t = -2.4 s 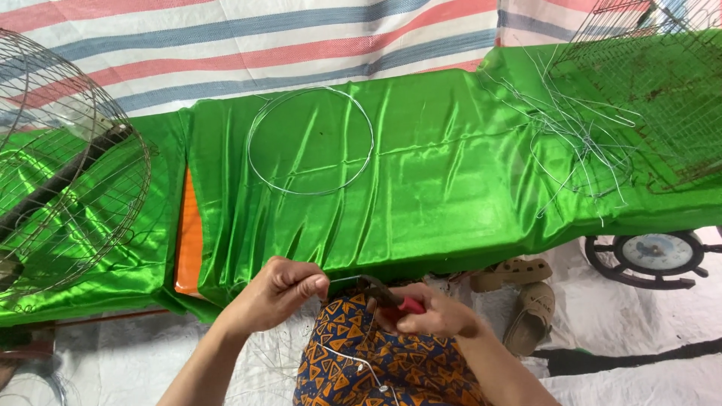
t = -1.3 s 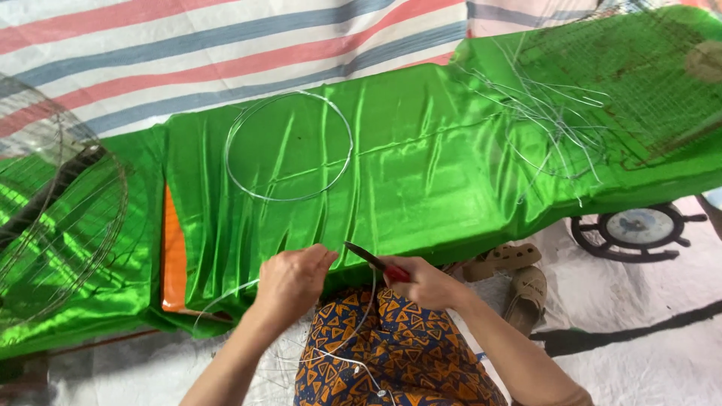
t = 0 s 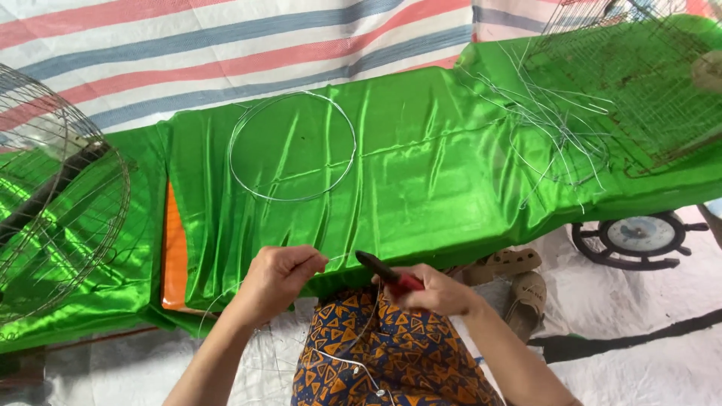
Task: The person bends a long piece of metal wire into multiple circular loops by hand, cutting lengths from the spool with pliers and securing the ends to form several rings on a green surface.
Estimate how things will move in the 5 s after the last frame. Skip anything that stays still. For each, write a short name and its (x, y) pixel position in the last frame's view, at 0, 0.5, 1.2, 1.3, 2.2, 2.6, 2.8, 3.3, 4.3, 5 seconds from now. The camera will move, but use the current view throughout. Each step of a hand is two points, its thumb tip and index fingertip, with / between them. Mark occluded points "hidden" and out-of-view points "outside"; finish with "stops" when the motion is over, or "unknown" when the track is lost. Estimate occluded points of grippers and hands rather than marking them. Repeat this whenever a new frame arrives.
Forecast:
red-handled pliers: (389, 274) (381, 280) (391, 278) (400, 306) (405, 185) (416, 195) stops
long wire with looped frame: (333, 261) (320, 267) (328, 263) (314, 273) (158, 201) (147, 201) (124, 200) outside (278, 181) (320, 192)
left hand: (321, 260)/(320, 274) (328, 264)/(323, 280) (320, 263)/(319, 275) (337, 270)/(335, 278) (153, 216)/(148, 236) (146, 221)/(160, 232) (121, 214)/(149, 225) outside/(7, 259) (203, 204)/(193, 166) (280, 215)/(279, 207)
right hand: (395, 308)/(389, 309) (394, 306)/(371, 301) (395, 307)/(393, 311) (402, 341)/(396, 349) (417, 207)/(416, 176) (278, 370)/(262, 335) (261, 387)/(245, 328) outside (287, 243)/(281, 235) (326, 180)/(331, 157)

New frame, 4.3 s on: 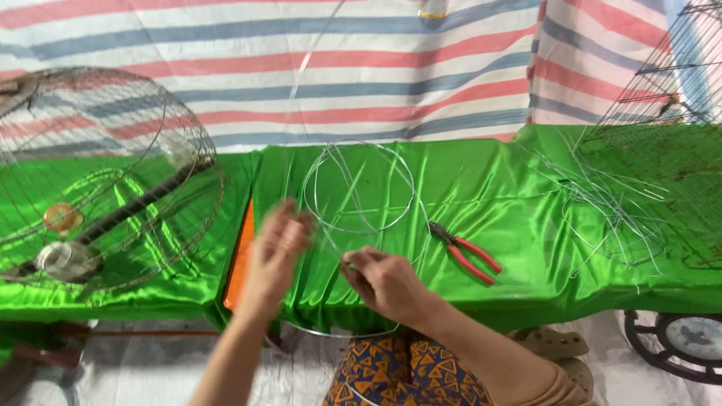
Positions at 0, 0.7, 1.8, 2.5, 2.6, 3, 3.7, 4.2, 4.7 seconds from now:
long wire with looped frame: (352, 220) (374, 237) (381, 255) (376, 256) (378, 254) (380, 253) (379, 247) (373, 270) (371, 322)
left hand: (296, 227)/(291, 197) (335, 251)/(336, 244) (322, 257)/(325, 250) (338, 266)/(331, 256) (336, 263)/(330, 255) (322, 271)/(324, 270) (325, 265)/(325, 259) (332, 259)/(335, 252) (328, 304)/(332, 286)
right hand: (347, 275)/(342, 267) (382, 228)/(389, 208) (397, 214)/(395, 215) (375, 304)/(371, 292) (380, 307)/(374, 292) (379, 301)/(377, 287) (377, 298)/(374, 291) (382, 234)/(389, 223) (447, 213)/(448, 187)

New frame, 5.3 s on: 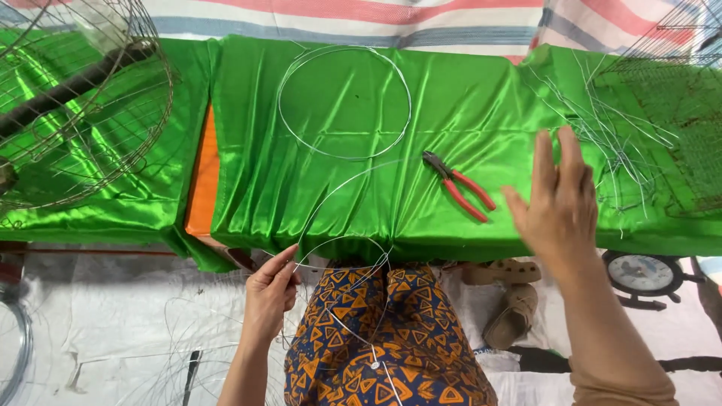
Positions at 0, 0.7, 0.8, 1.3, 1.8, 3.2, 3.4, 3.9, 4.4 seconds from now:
long wire with looped frame: (344, 271) (332, 247) (333, 247) (337, 249) (348, 250) (353, 247) (348, 243) (347, 248) (350, 259)
left hand: (293, 266)/(296, 245) (289, 275)/(291, 257) (288, 276)/(291, 263) (299, 278)/(303, 265) (301, 278)/(302, 264) (307, 280)/(307, 263) (298, 278)/(298, 262) (293, 277)/(292, 263) (298, 267)/(312, 276)
right hand: (501, 188)/(545, 134) (383, 199)/(387, 213) (378, 200)/(394, 221) (370, 224)/(370, 236) (384, 282)/(383, 247) (392, 280)/(388, 292) (407, 315)/(398, 324) (481, 386)/(500, 398) (587, 323)/(571, 322)

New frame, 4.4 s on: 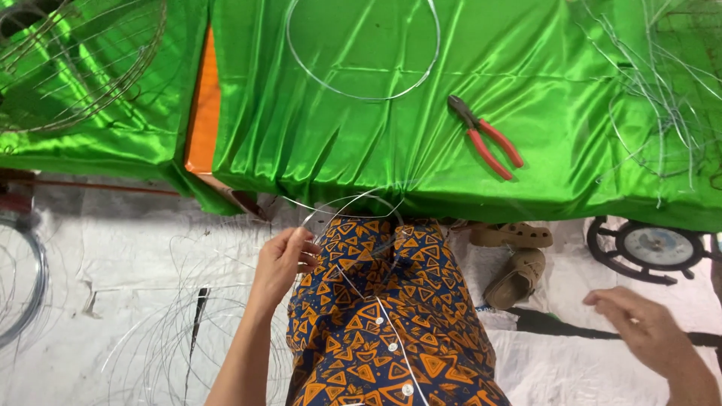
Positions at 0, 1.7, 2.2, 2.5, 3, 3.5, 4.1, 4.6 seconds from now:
long wire with looped frame: (355, 226) (398, 237) (411, 119) (414, 121) (413, 127) (407, 132) (428, 148) (402, 166)
left hand: (300, 231)/(315, 240) (350, 241)/(358, 259) (363, 147)/(373, 154) (375, 146)/(382, 144) (377, 162)/(382, 161) (370, 167)/(374, 160) (404, 187)/(393, 160) (368, 157)/(391, 166)
right hand: (600, 307)/(583, 304) (575, 169)/(595, 136) (681, 108)/outside (415, 179)/(423, 166) (394, 181)/(402, 185) (385, 187)/(388, 173) (375, 148)/(375, 148) (415, 124)/(422, 117)

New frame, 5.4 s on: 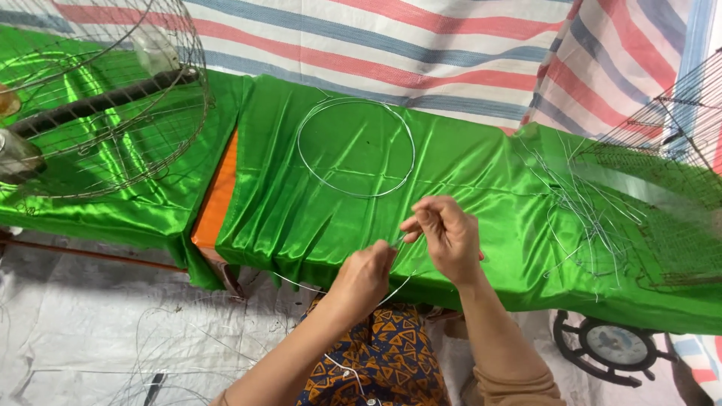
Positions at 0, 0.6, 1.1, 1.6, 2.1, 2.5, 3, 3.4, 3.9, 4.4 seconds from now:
long wire with looped frame: (400, 239) (363, 202) (392, 219) (395, 229) (388, 229) (389, 243) (386, 256) (390, 267) stops
left hand: (395, 257)/(386, 267) (295, 181)/(307, 185) (333, 209)/(340, 214) (342, 222)/(349, 221) (343, 227)/(344, 213) (342, 226)/(344, 221) (354, 227)/(357, 221) (342, 223)/(348, 216) (351, 230)/(353, 213) (350, 233)/(350, 219)
right hand: (417, 213)/(413, 212) (425, 206)/(427, 193) (451, 221)/(439, 225) (453, 226)/(443, 230) (439, 227)/(429, 231) (430, 227)/(443, 213) (351, 232)/(350, 213) (358, 246)/(357, 218) (361, 238)/(356, 224) (357, 239)/(356, 228)

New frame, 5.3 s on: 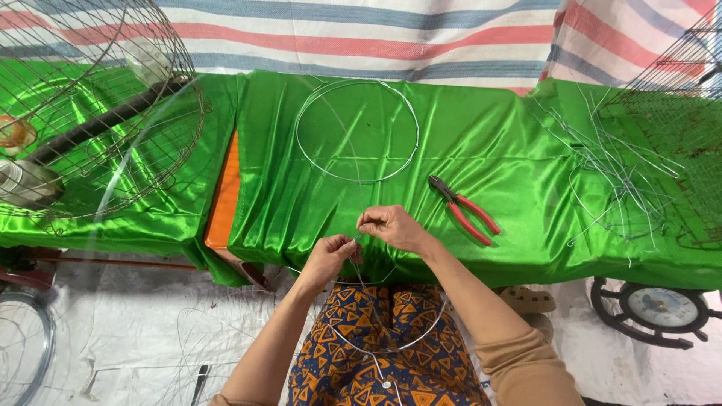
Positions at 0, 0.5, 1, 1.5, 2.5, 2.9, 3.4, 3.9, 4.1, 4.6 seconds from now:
long wire with looped frame: (381, 295) (379, 294) (387, 264) (387, 259) (391, 254) (390, 258) (400, 274) (396, 284) (391, 280) (391, 273)
left hand: (357, 244)/(361, 250) (366, 248)/(367, 257) (341, 229)/(348, 216) (328, 216)/(336, 210) (346, 241)/(355, 220) (342, 244)/(353, 236) (355, 249)/(369, 246) (356, 254)/(368, 247) (357, 248)/(366, 241) (356, 238)/(367, 235)
right hand: (358, 230)/(358, 232) (348, 237)/(344, 235) (389, 219)/(382, 209) (392, 215)/(390, 204) (379, 248)/(379, 252) (379, 254)/(378, 260) (366, 242)/(368, 223) (375, 232)/(375, 222) (372, 231)/(369, 226) (372, 218)/(375, 220)

